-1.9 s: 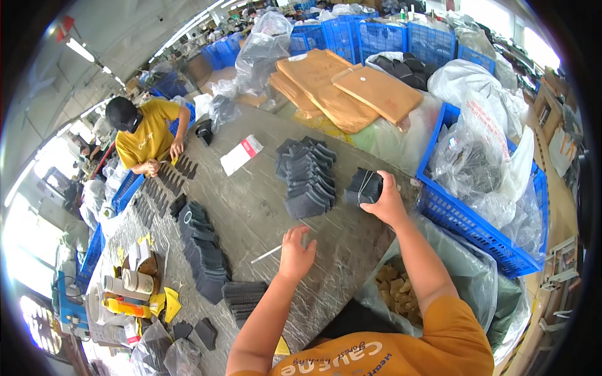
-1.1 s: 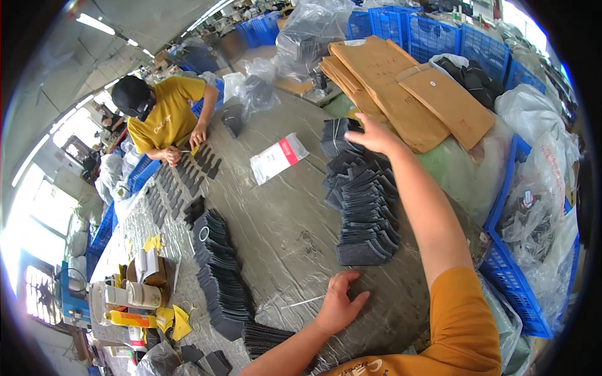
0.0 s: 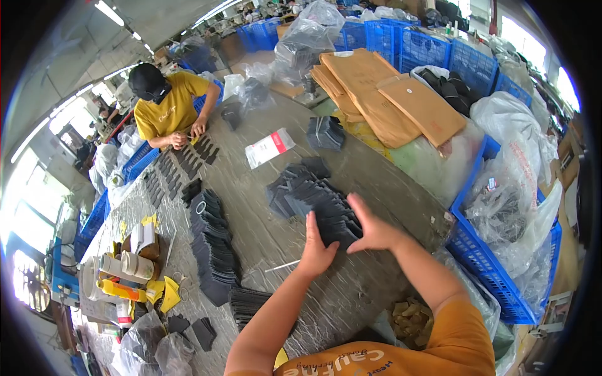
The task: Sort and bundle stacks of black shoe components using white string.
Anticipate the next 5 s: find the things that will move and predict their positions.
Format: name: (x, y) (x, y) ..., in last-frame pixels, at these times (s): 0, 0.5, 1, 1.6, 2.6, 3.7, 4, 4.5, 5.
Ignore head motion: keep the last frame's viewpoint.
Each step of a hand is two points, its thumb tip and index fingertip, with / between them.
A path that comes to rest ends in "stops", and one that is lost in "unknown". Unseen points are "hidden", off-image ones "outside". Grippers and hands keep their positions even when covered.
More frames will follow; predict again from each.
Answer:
stack of black shoe pieces: (331, 218) (333, 221) (333, 225) (341, 280) (338, 292) (336, 288) (335, 287) (402, 190) (237, 319)
left hand: (333, 242)/(307, 212) (327, 220)/(307, 208) (313, 213)/(310, 208) (319, 251)/(320, 241) (326, 264)/(325, 260) (336, 303)/(327, 258) (338, 297)/(330, 257) (195, 290)/(191, 287) (235, 299)/(235, 298)
right hand: (347, 253)/(350, 197) (340, 250)/(343, 195) (340, 249)/(341, 196) (346, 302)/(347, 245) (346, 308)/(339, 265) (349, 303)/(344, 261) (346, 298)/(340, 258) (419, 197)/(409, 188) (278, 315)/(254, 291)

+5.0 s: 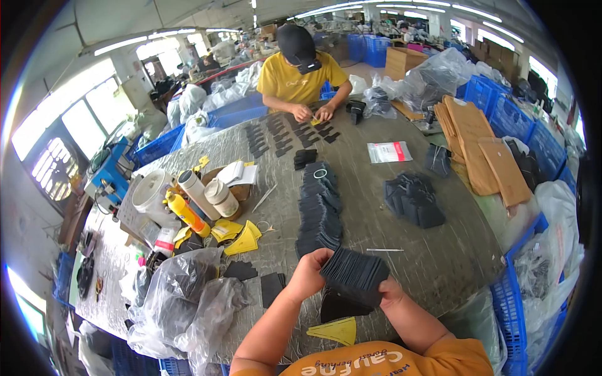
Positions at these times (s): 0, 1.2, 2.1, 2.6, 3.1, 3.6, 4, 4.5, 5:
stack of black shoe pieces: (356, 275) (377, 304) (414, 254) (376, 271) (377, 284) (376, 264) (390, 245) (356, 332) (390, 262)
white elastic string: hidden hidden hidden hidden hidden (360, 273) (373, 253) (371, 317) (386, 265)
left hand: (336, 262)/(336, 262) (344, 263)/(345, 266) (223, 240)/(221, 244) (311, 257)/(313, 255) (330, 259)/(334, 243) (329, 265)/(329, 261) (307, 268)/(313, 268) (367, 283)/(361, 283) (357, 269)/(358, 257)
right hand: (380, 286)/(357, 262) (403, 319)/(379, 285) (429, 263)/(411, 246) (399, 279)/(375, 259) (396, 298)/(383, 260) (388, 272)/(377, 255) (395, 250)/(395, 237) (389, 345)/(349, 305) (379, 283)/(409, 247)

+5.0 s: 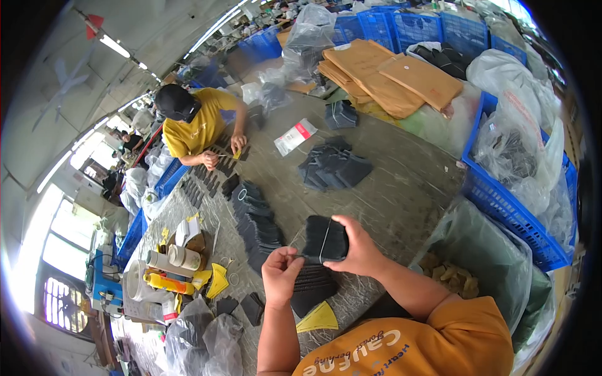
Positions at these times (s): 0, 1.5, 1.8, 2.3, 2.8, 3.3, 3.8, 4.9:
stack of black shoe pieces: (325, 240) (358, 129) (357, 131) (351, 122) (358, 124) stops
stack of black shoe pieces: (334, 165) (334, 165) (334, 165) (334, 165) (330, 171) (329, 174) (336, 172) (342, 175)
white elastic string: (324, 244) (359, 129) (358, 131) (352, 120) (356, 123) stops
left hand: (300, 261)/(294, 251) (375, 292)/(380, 283) (374, 293)/(380, 285) (376, 290)/(380, 283) (374, 280)/(378, 274) (292, 170)/(293, 175) (311, 164)/(302, 164) (334, 158)/(336, 158)
right hand: (327, 263)/(335, 218) (366, 142)/(358, 114) (367, 142)/(359, 118) (360, 126)/(353, 111) (356, 190)/(345, 157) (350, 199)/(342, 162) (353, 198)/(346, 157) (356, 199)/(347, 156)

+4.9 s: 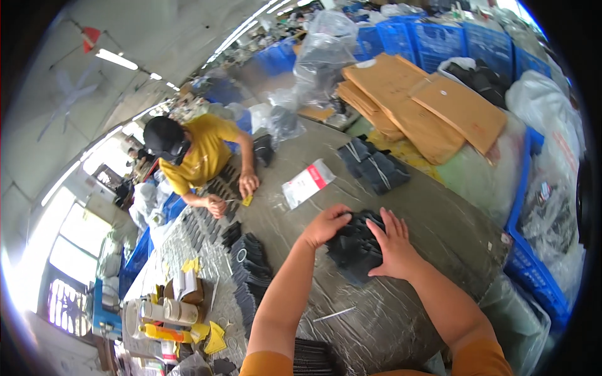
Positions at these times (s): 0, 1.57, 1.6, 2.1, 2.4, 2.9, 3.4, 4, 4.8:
stack of black shoe pieces: (357, 245) (372, 243) (375, 242) (373, 243) (368, 242) (368, 245) (375, 260) (385, 330) (381, 328)
left hand: (349, 219)/(351, 215) (350, 224)/(353, 213) (360, 223)/(355, 213) (340, 227)/(346, 221) (341, 230)/(351, 218) (368, 236)/(342, 221) (347, 248)/(341, 239) (362, 310)/(366, 313) (352, 303)/(355, 304)
right hand: (372, 271)/(366, 221) (385, 270)/(383, 210) (388, 270)/(386, 210) (387, 274)/(382, 211) (379, 277)/(384, 211) (382, 276)/(378, 213) (388, 287)/(378, 222) (399, 356)/(390, 314) (398, 357)/(389, 323)

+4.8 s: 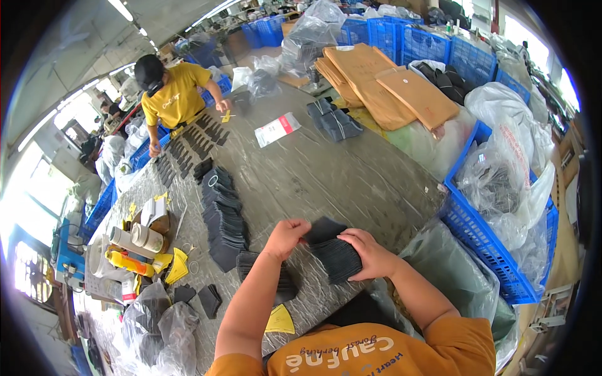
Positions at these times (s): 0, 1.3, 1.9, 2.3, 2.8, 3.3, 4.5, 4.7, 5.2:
stack of black shoe pieces: (333, 249) (341, 250) (343, 249) (355, 228) (320, 251) (322, 256) (305, 261) (324, 256) (303, 256)
white elastic string: hidden hidden hidden hidden hidden hidden (273, 269) (277, 252) (284, 252)
left hand: (308, 224)/(310, 227) (335, 274)/(329, 227) (339, 272)/(334, 230) (177, 281)/(177, 280) (179, 288)/(179, 290) (175, 287)/(174, 288) (275, 261)/(275, 257) (255, 243)/(257, 238) (264, 303)/(277, 252)
right hand: (350, 278)/(341, 237) (349, 276)/(339, 226) (350, 270)/(338, 228) (354, 259)/(361, 218) (342, 265)/(321, 243) (345, 268)/(321, 247) (336, 256)/(286, 252) (343, 243)/(289, 246) (306, 282)/(304, 237)

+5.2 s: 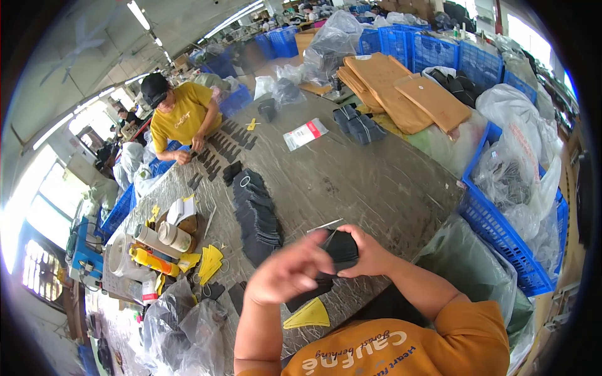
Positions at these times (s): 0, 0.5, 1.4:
stack of black shoe pieces: (339, 249) (323, 262) (352, 224)
white elastic string: (331, 236) (336, 285) (356, 228)
left hand: (312, 286)/(324, 237) (286, 233)/(288, 235) (348, 268)/(347, 256)
right hand: (341, 274)/(339, 231) (353, 269)/(324, 251) (346, 241)/(365, 209)

